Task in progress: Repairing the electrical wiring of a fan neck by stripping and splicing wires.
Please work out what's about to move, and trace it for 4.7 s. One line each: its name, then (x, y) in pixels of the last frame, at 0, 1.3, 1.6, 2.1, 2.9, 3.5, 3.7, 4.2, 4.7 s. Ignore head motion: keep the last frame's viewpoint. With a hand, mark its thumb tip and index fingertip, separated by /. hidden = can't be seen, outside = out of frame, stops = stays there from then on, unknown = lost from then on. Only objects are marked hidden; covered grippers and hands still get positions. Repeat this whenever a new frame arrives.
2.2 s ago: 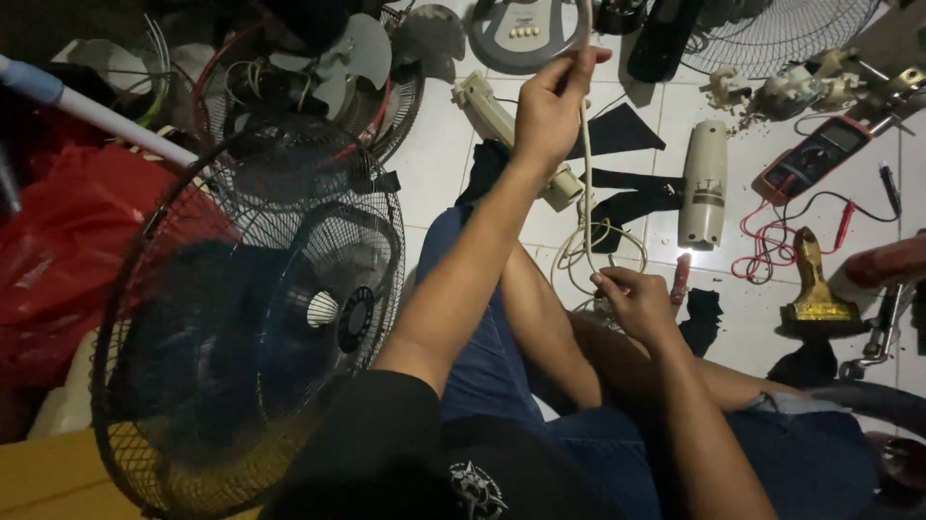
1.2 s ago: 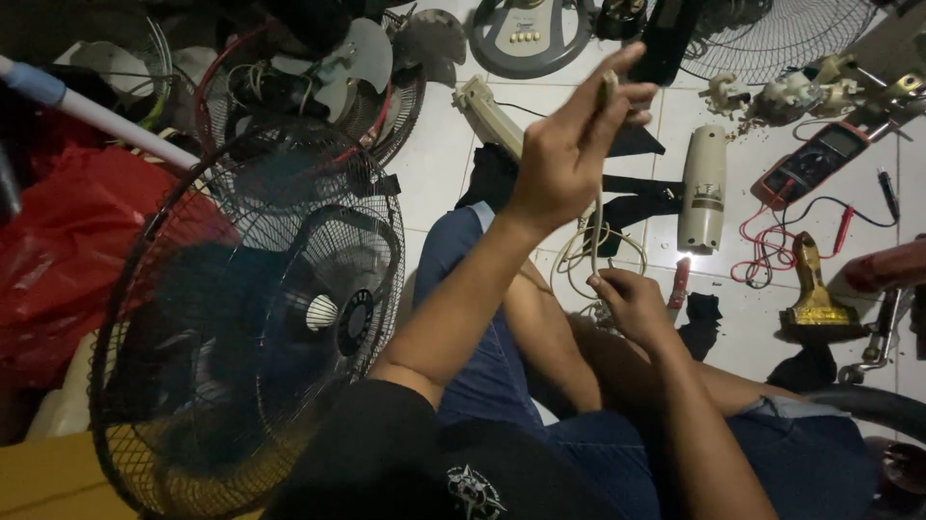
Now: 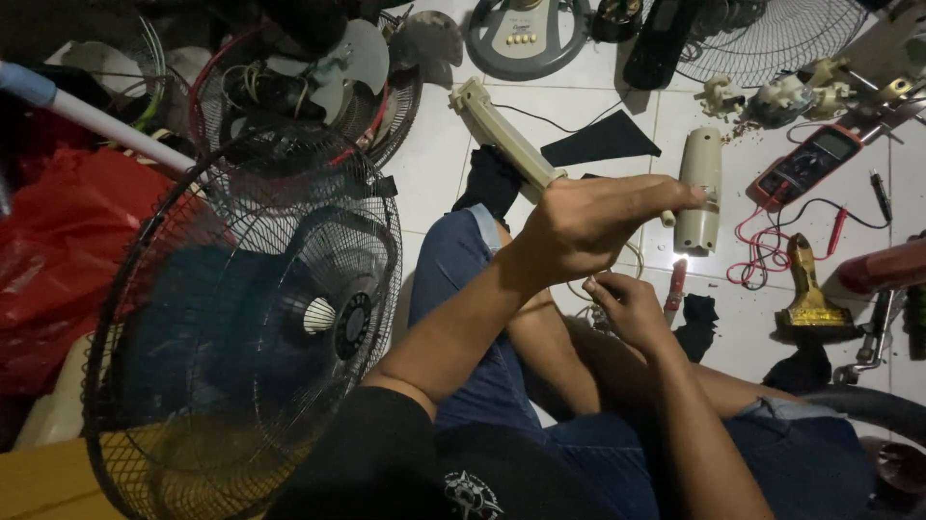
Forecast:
short length of white electrical cable: (592, 280) (611, 155) (611, 154) (609, 177) (602, 163) (597, 187) (599, 188) (633, 179) (633, 216)
left hand: (660, 199)/(699, 195) (608, 167)/(659, 145) (611, 173)/(661, 129) (601, 182)/(653, 171) (597, 174)/(645, 167) (593, 183)/(636, 175) (598, 183)/(640, 180) (620, 191)/(679, 181) (632, 222)/(660, 233)
right hand: (587, 287)/(586, 285) (587, 283)/(585, 281) (590, 283)/(585, 283) (589, 285)/(585, 284) (588, 284)/(586, 284) (589, 284)/(585, 284) (589, 284)/(585, 285) (592, 287)/(587, 285) (601, 296)/(598, 300)

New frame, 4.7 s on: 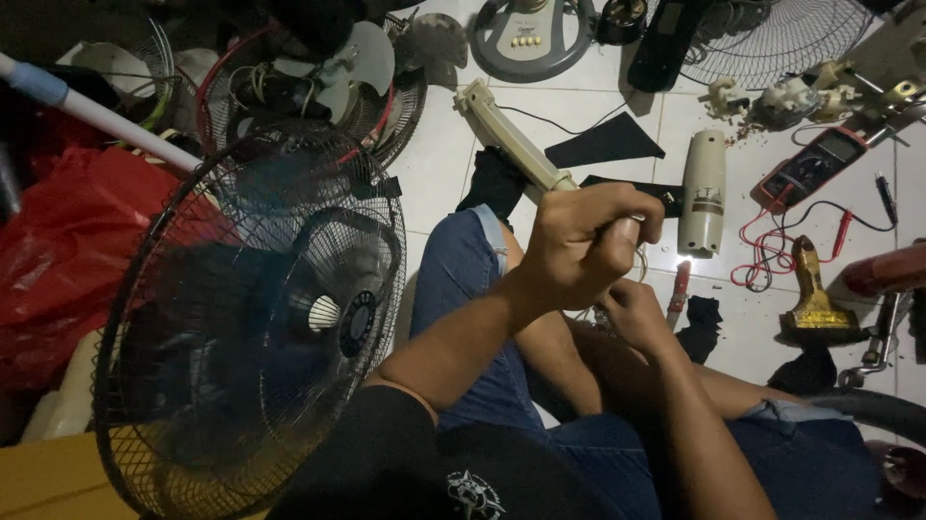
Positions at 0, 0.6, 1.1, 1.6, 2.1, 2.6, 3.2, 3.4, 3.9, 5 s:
short length of white electrical cable: (637, 220) (649, 195) (601, 201) (590, 182) (571, 197) (577, 202) (572, 232) (581, 233) (591, 236) (595, 240)
left hand: (636, 224)/(664, 236) (655, 205)/(697, 185) (623, 131)/(626, 106) (602, 69)/(604, 48) (560, 111)/(574, 106) (577, 118)/(591, 126) (610, 160)/(618, 172) (615, 157)/(628, 170) (620, 157)/(626, 185) (632, 164)/(648, 185)
right hand: (604, 300)/(601, 303) (601, 295)/(596, 298) (592, 298)/(590, 298) (592, 308)/(585, 316) (605, 299)/(591, 292) (609, 295)/(598, 294) (630, 167)/(627, 143) (633, 157)/(639, 146) (651, 151)/(656, 146) (646, 168)/(656, 169)

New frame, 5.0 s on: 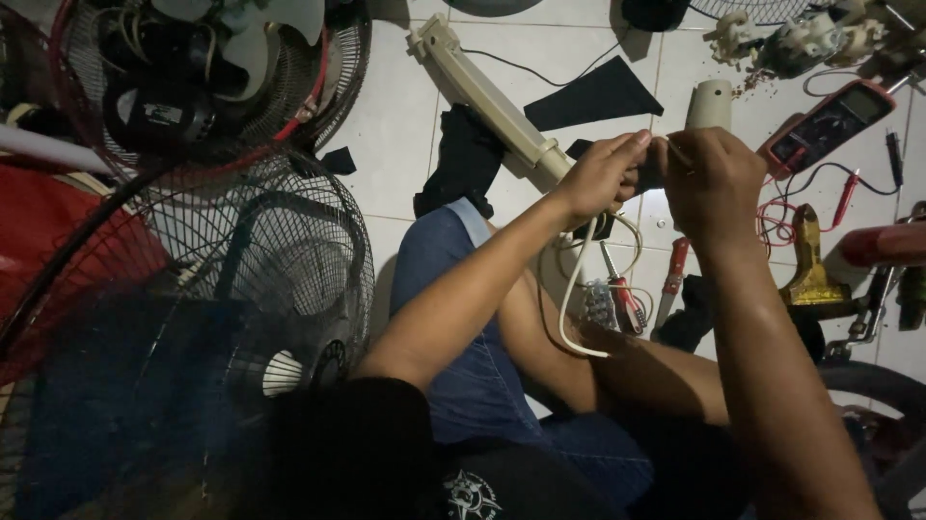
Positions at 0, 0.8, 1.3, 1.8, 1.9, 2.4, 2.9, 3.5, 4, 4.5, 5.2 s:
left hand: (642, 135)/(658, 160) (647, 139)/(637, 174) (631, 149)/(622, 176) (643, 154)/(632, 179) (642, 149)/(634, 178) (644, 153)/(632, 180) (639, 150)/(635, 177) (639, 150)/(630, 177) (638, 154)/(635, 180) (641, 154)/(633, 185) (650, 170)/(635, 200)
right hand: (661, 143)/(675, 147) (664, 137)/(665, 144) (670, 149)/(679, 116) (667, 154)/(674, 163) (664, 153)/(671, 160) (664, 162)/(665, 155) (671, 150)/(671, 145) (666, 157)/(664, 140) (661, 159)/(666, 152) (688, 155)/(682, 155) (684, 167)/(674, 167)

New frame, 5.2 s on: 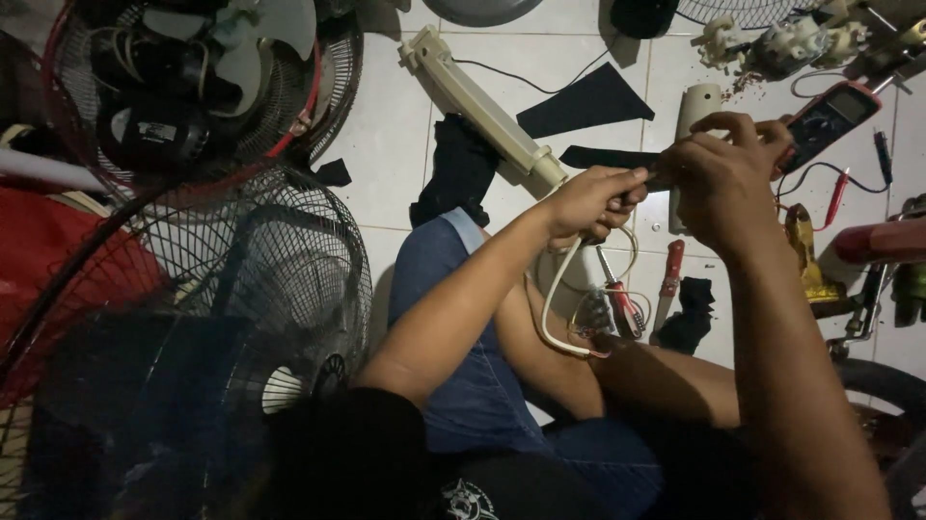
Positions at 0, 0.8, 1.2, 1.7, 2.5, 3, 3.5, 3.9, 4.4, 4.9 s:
short length of white electrical cable: (574, 248) (564, 252) (568, 246) (571, 250) (573, 248) (561, 253) (578, 254) (609, 145) (603, 143) (597, 116)
left hand: (639, 171)/(625, 201) (636, 175)/(628, 209) (631, 168)/(621, 199) (633, 173)/(625, 202) (634, 169)/(627, 200) (626, 167)/(643, 180) (612, 199)/(637, 192) (633, 152)/(623, 149) (616, 125)/(610, 127) (621, 127)/(629, 140)
right hand: (673, 168)/(662, 167) (670, 171)/(672, 171) (661, 181)/(662, 162) (668, 169)/(661, 157) (670, 162)/(676, 156) (668, 175)/(659, 158) (661, 163)/(659, 152) (638, 243)/(632, 229) (604, 254)/(613, 254) (622, 217)/(610, 216)

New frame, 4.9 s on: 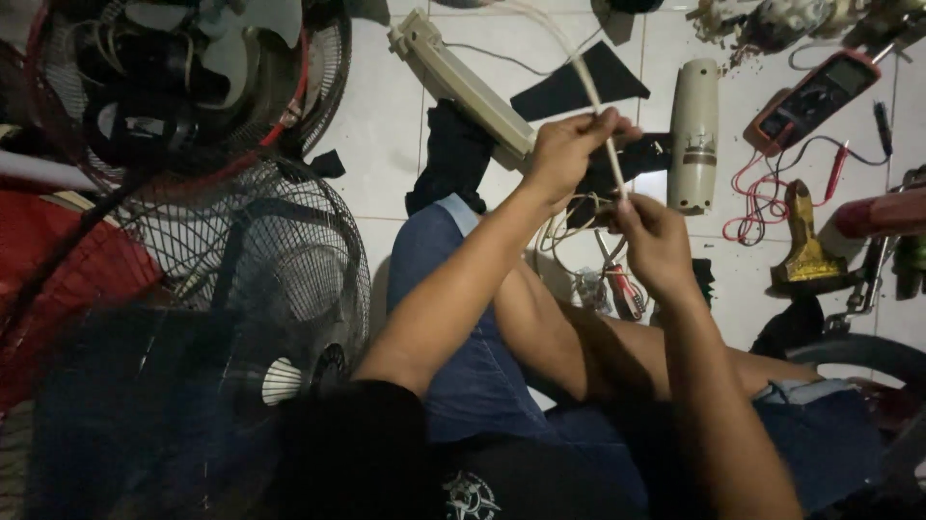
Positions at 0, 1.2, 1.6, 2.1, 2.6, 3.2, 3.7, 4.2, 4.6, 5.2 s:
short length of white electrical cable: (593, 98) (622, 102) (581, 99) (591, 134) (606, 138) (578, 157) (570, 159) (562, 161) stops
left hand: (617, 109)/(626, 123) (620, 128)/(622, 137) (606, 132)/(628, 152) (622, 159)/(636, 160) (618, 180)/(630, 192) (607, 185)/(614, 188) (584, 150)/(602, 175) (568, 148)/(581, 178) stops
right hand: (621, 201)/(610, 201) (590, 218)/(592, 223) (605, 219)/(599, 220) (614, 233)/(604, 235) (604, 234)/(600, 242) (585, 254)/(579, 258) (596, 256)/(576, 259) (605, 245)/(589, 257) stops

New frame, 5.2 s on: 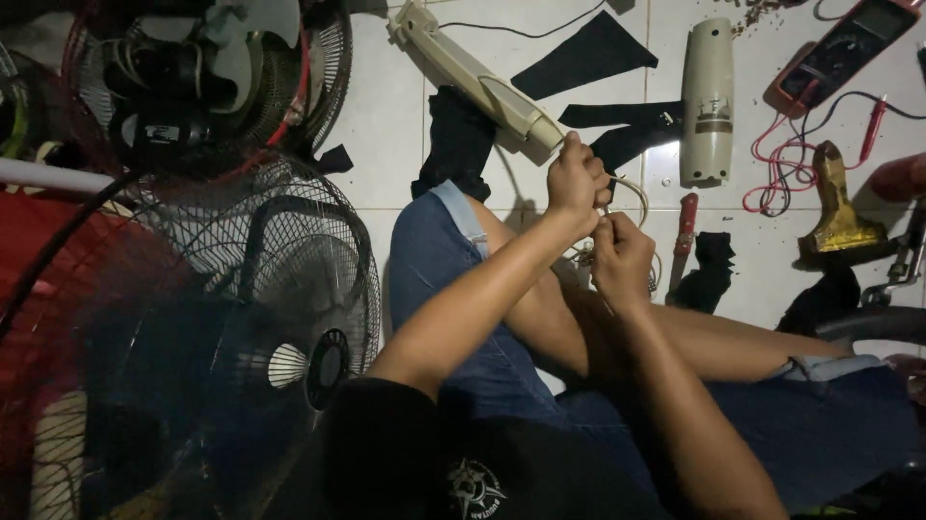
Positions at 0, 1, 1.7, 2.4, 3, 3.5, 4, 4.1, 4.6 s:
short length of white electrical cable: (558, 142) (553, 141) (560, 137) (559, 131) (563, 140) (580, 146) (575, 130) (573, 127) (567, 131)
left hand: (567, 130)/(577, 162) (559, 135)/(573, 157) (573, 132)/(583, 160) (565, 129)/(579, 162) (576, 136)/(587, 173) (597, 148)/(597, 173) (585, 126)/(594, 158) (582, 119)/(589, 152) (559, 98)/(580, 95)
right hand: (609, 222)/(592, 237) (603, 214)/(596, 217) (607, 220)/(596, 224) (615, 216)/(606, 221) (623, 224)/(613, 225) (617, 231)/(608, 235) (615, 218)/(604, 221) (615, 216)/(603, 220) (601, 246)/(589, 243)

